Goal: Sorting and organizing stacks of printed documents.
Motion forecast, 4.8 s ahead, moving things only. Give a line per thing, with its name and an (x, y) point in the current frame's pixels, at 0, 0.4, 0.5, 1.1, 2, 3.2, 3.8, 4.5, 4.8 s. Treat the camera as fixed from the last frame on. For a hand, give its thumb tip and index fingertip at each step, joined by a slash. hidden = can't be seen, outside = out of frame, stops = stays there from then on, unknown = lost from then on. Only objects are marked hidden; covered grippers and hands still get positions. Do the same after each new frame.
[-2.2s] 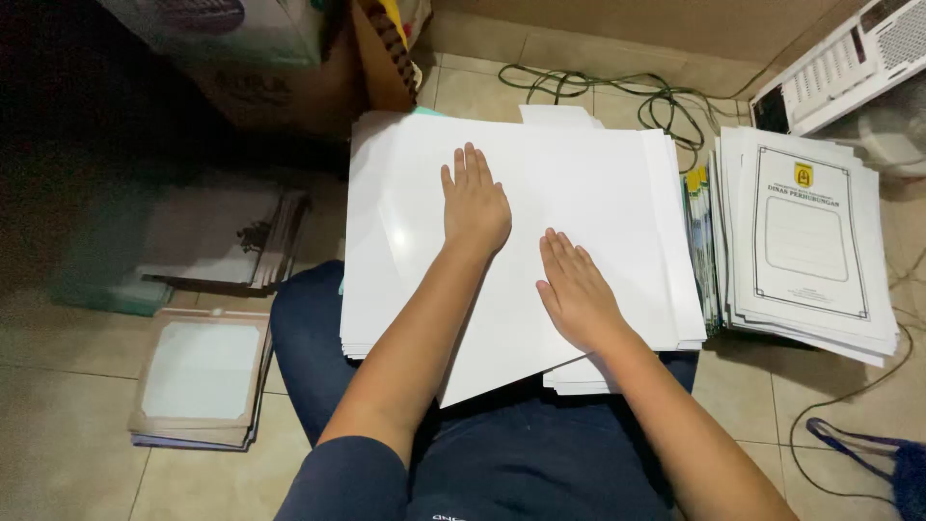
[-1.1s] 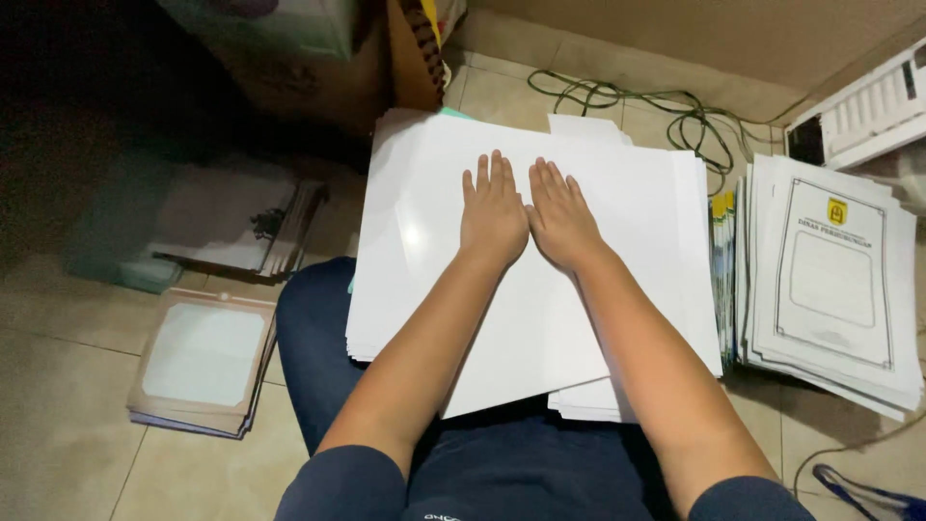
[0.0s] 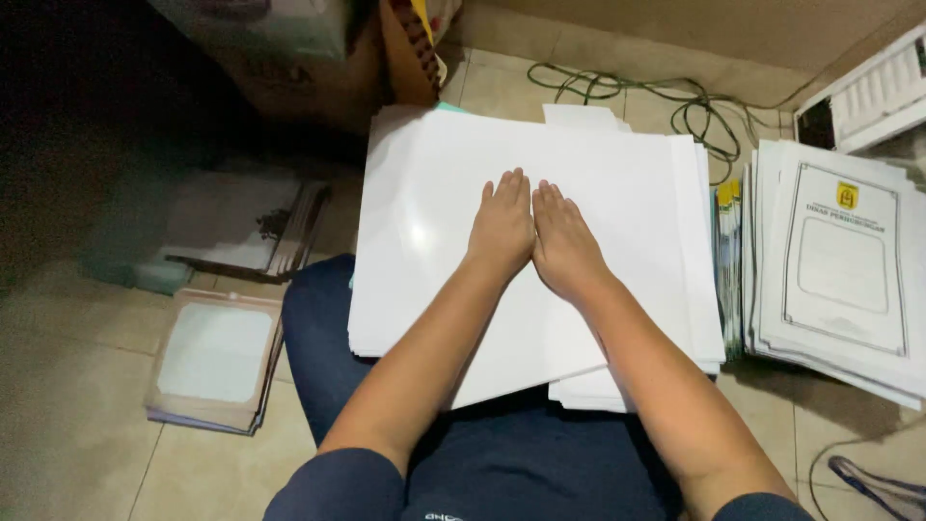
left hand: (522, 212)/(521, 177) (515, 211)/(507, 170) (513, 208)/(505, 169) (514, 210)/(503, 168) (509, 168)/(511, 147) (516, 196)/(504, 164) (527, 198)/(523, 160) (531, 206)/(527, 166) (531, 177)/(522, 138)
right hand: (536, 227)/(539, 190) (532, 220)/(539, 180) (549, 282)/(559, 237) (516, 169)/(529, 131) (518, 235)/(550, 188) (522, 185)/(531, 145) (565, 349)/(580, 303) (542, 268)/(550, 224) (572, 373)/(580, 324)

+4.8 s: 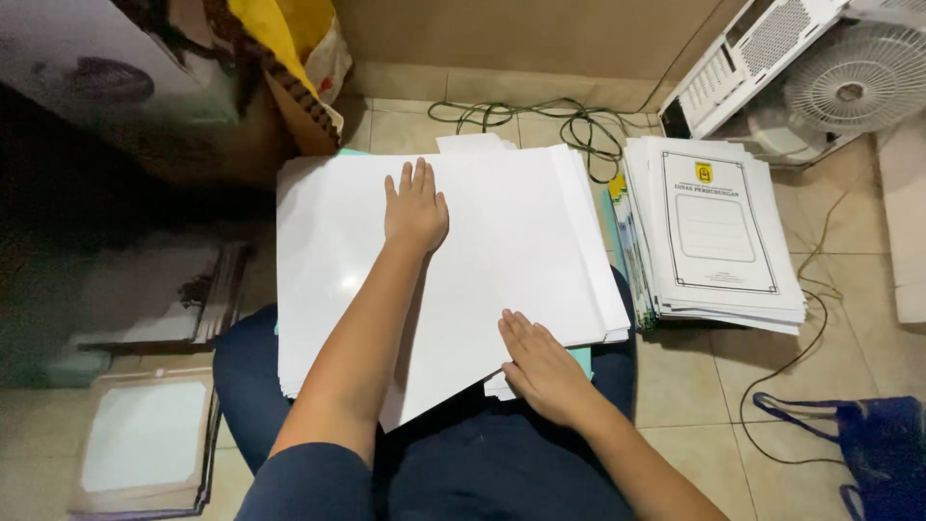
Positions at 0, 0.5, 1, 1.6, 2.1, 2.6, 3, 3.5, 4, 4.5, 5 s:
white folder with printed cover and yellow logo: (441, 282) (439, 271) (437, 277) (439, 276) (439, 272) (431, 274) (433, 273) (440, 276) (426, 273) (431, 277) (421, 270)
left hand: (440, 196)/(425, 164) (428, 204)/(414, 177) (428, 211)/(404, 181) (436, 211)/(414, 180) (436, 207)/(424, 174) (420, 194)/(411, 176) (428, 211)/(413, 180) (444, 191)/(430, 161) (422, 217)/(414, 198) (416, 226)/(401, 194) (422, 213)/(405, 182)
right hand: (507, 363)/(506, 316) (429, 199)/(423, 165) (501, 341)/(501, 297) (442, 211)/(442, 176) (496, 326)/(503, 283) (424, 193)/(426, 157) (467, 279)/(471, 242) (474, 277)/(479, 240) (423, 211)/(420, 178) (473, 310)/(474, 267) (426, 197)/(426, 163)

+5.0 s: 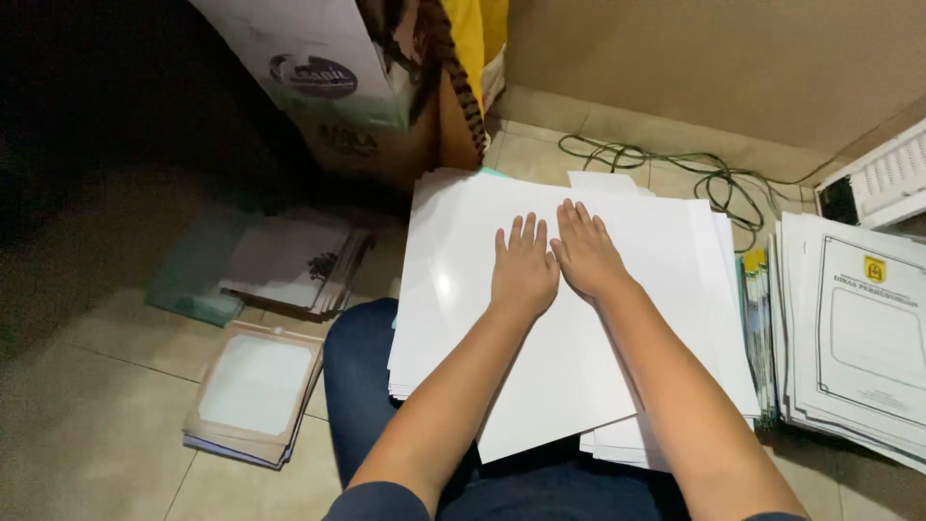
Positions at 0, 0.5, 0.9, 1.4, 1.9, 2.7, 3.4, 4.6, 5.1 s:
white folder with printed cover and yellow logo: (532, 310) (542, 324) (537, 313) (540, 316) (538, 315) (535, 318) (549, 323) stops
left hand: (549, 256)/(539, 221) (555, 253)/(546, 219) (548, 253)/(537, 222) (547, 257)/(533, 222) (547, 253)/(534, 224) (554, 237)/(535, 211) (545, 244)/(541, 222) (572, 226)/(556, 192) (577, 343)/(580, 301)
right hand: (555, 240)/(562, 206) (596, 381)/(608, 337) (551, 243)/(558, 206) (584, 352)/(588, 309) (553, 256)/(558, 222) (555, 260)/(561, 224) (578, 350)/(583, 309) (589, 354)/(612, 314) (604, 359)/(609, 329)

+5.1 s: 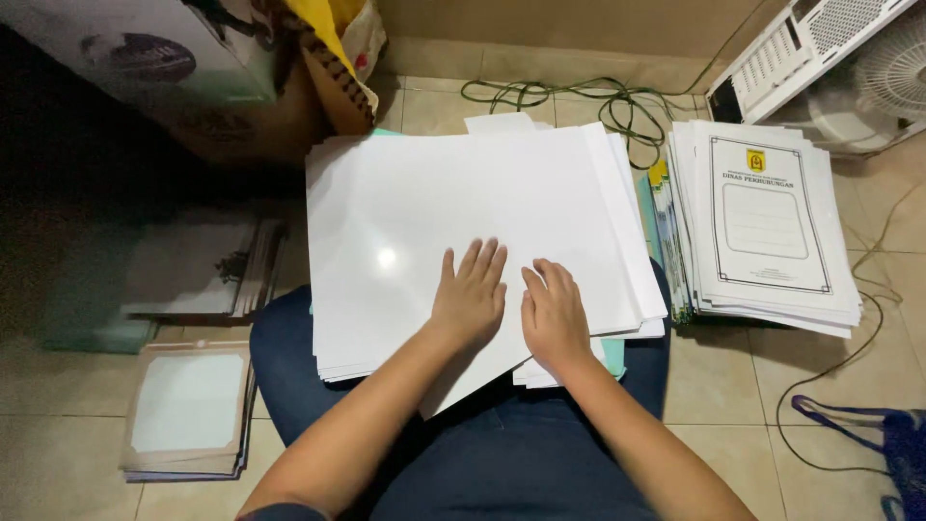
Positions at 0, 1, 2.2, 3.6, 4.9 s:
white folder with printed cover and yellow logo: (470, 268) (830, 190) (767, 211) stops
white glossy folder sheet: hidden (565, 242) (551, 244) (504, 267) (497, 267)
left hand: (500, 285)/(496, 244) (526, 302)/(531, 260) (562, 341)/(537, 278) (462, 260)/(458, 232) (502, 191)/(490, 156)
right hand: (524, 295)/(525, 265) (900, 304)/(897, 280) (612, 320)/(638, 316) (538, 300)/(537, 273) (537, 320)/(540, 275)

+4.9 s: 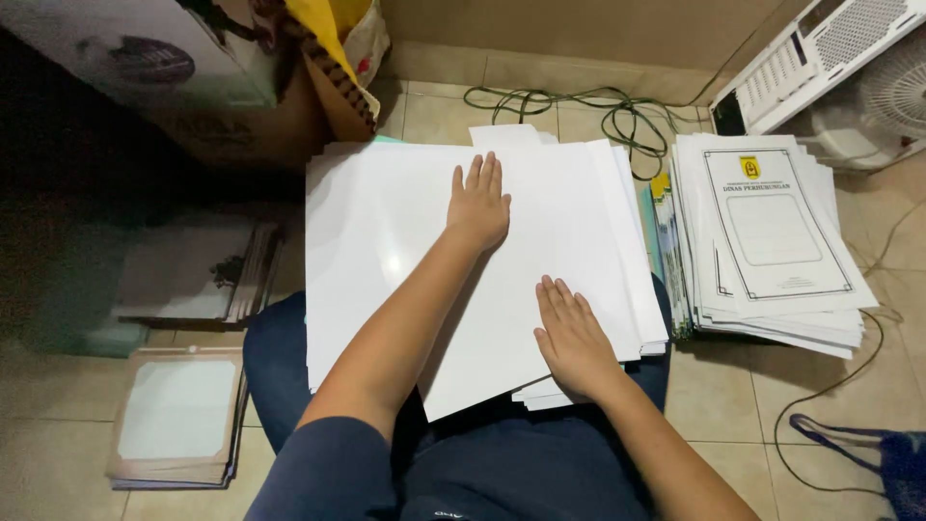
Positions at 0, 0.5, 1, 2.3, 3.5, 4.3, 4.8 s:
white glossy folder sheet: (499, 275) (480, 268) stops
left hand: (505, 197)/(493, 162) (483, 262)/(465, 221) (498, 201)/(491, 165) (482, 202)/(473, 179) (479, 193)/(462, 162) stops
right hand: (539, 330)/(544, 285) (485, 194)/(486, 156) (542, 353)/(558, 309) (492, 179)/(502, 144) (508, 237)/(513, 199) (488, 196)/(493, 161) (538, 310)/(547, 265)

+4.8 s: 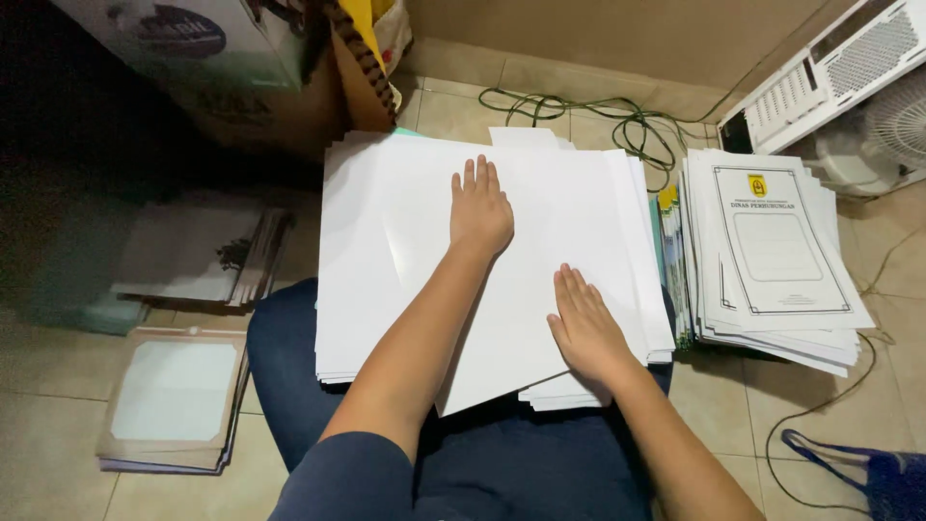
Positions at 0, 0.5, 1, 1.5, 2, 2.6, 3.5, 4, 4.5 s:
left hand: (502, 196)/(488, 163) (506, 195)/(494, 157) (508, 234)/(495, 197) (510, 237)/(499, 196) (504, 202)/(502, 168) (498, 195)/(491, 172) (503, 199)/(496, 167) (495, 198)/(484, 169) (506, 206)/(510, 171)
right hand: (551, 314)/(562, 271) (522, 234)/(530, 197) (541, 301)/(563, 260) (517, 224)/(526, 188) (539, 301)/(544, 258) (530, 278)/(535, 237) (561, 339)/(575, 297) (502, 182)/(509, 148) (543, 337)/(550, 292)

